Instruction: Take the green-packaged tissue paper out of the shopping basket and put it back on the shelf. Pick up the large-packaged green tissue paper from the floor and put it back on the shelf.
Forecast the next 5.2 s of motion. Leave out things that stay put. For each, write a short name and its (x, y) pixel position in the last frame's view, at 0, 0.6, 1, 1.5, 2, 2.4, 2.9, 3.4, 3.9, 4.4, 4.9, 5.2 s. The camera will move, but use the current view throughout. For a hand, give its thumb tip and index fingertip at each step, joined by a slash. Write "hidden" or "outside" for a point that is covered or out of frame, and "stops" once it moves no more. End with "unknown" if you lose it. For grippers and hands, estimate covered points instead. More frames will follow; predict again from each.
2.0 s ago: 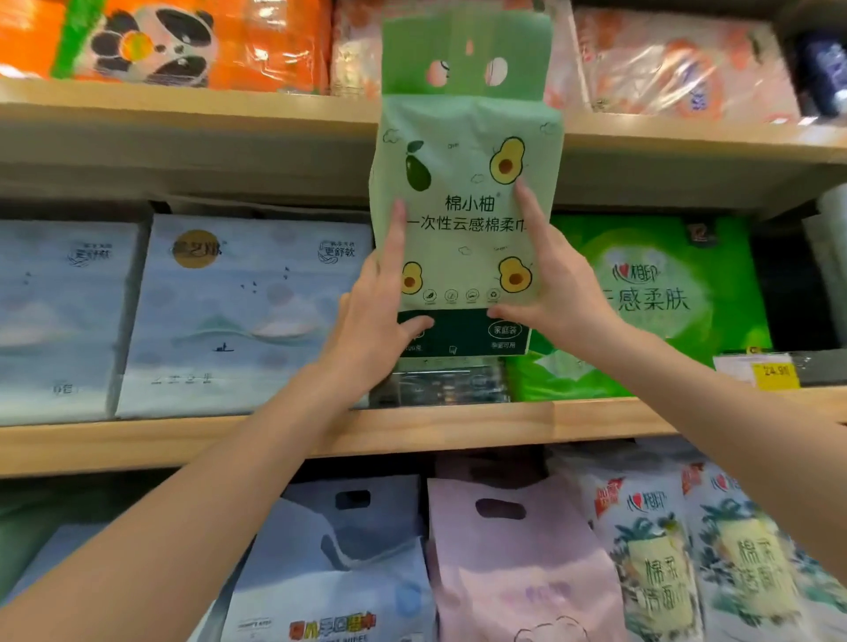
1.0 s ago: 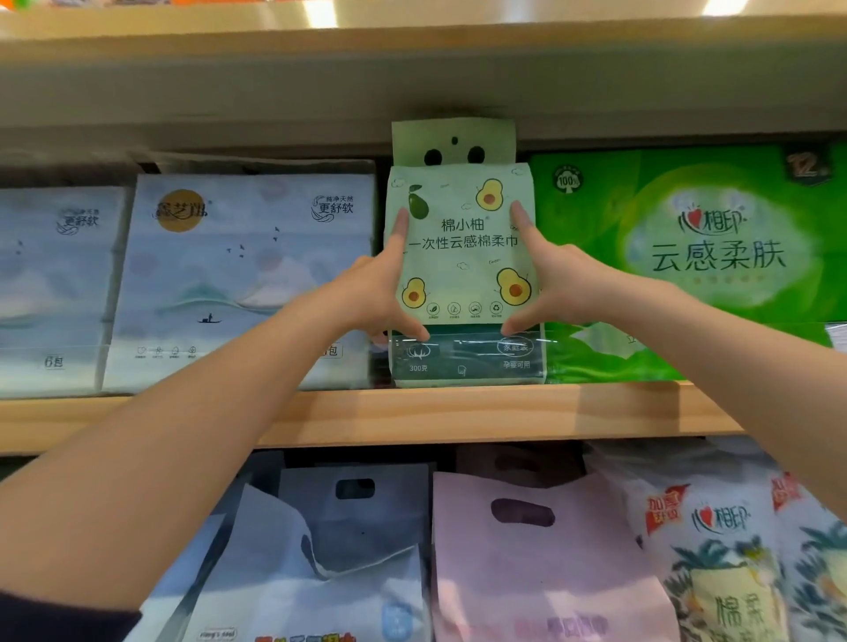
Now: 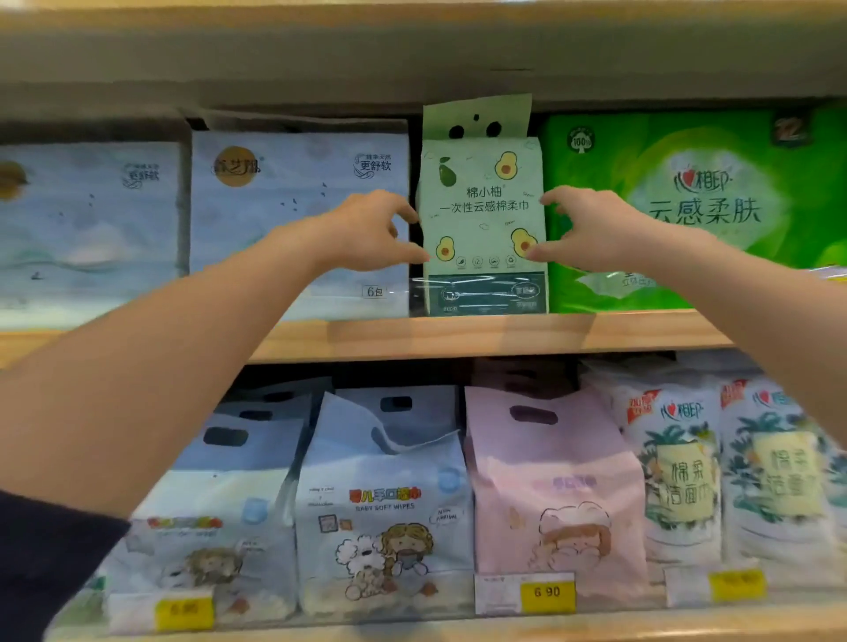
left hand: (430, 252)/(416, 214) outside/(41, 468) unknown
right hand: (521, 254)/(540, 193) (262, 492)/(291, 417) unknown

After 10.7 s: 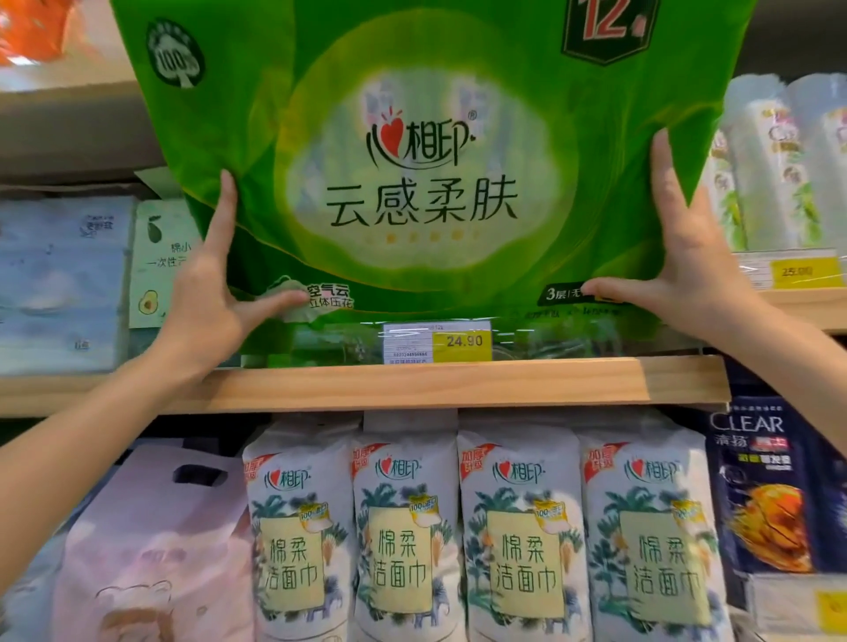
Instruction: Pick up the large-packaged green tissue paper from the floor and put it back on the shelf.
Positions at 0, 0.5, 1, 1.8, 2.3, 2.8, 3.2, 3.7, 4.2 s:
large bright green tissue multipack: (423, 179) (427, 196) (424, 199) (429, 203) (436, 203) (438, 201) (429, 201) (427, 201) (439, 233)
left hand: (313, 295)/(229, 167) (310, 313)/(237, 188) (308, 308)/(230, 185) (325, 90)/outside (327, 101)/(276, 19) (257, 50)/(228, 42) (313, 189)/(245, 86) (365, 249)/(283, 112) (377, 263)/(340, 156)
right hand: (581, 287)/(657, 130) (580, 264)/(654, 148) (574, 273)/(656, 151) (548, 72)/outside (557, 64)/outside (603, 29)/outside (546, 206)/(603, 93) (493, 249)/(552, 116) (494, 259)/(517, 169)

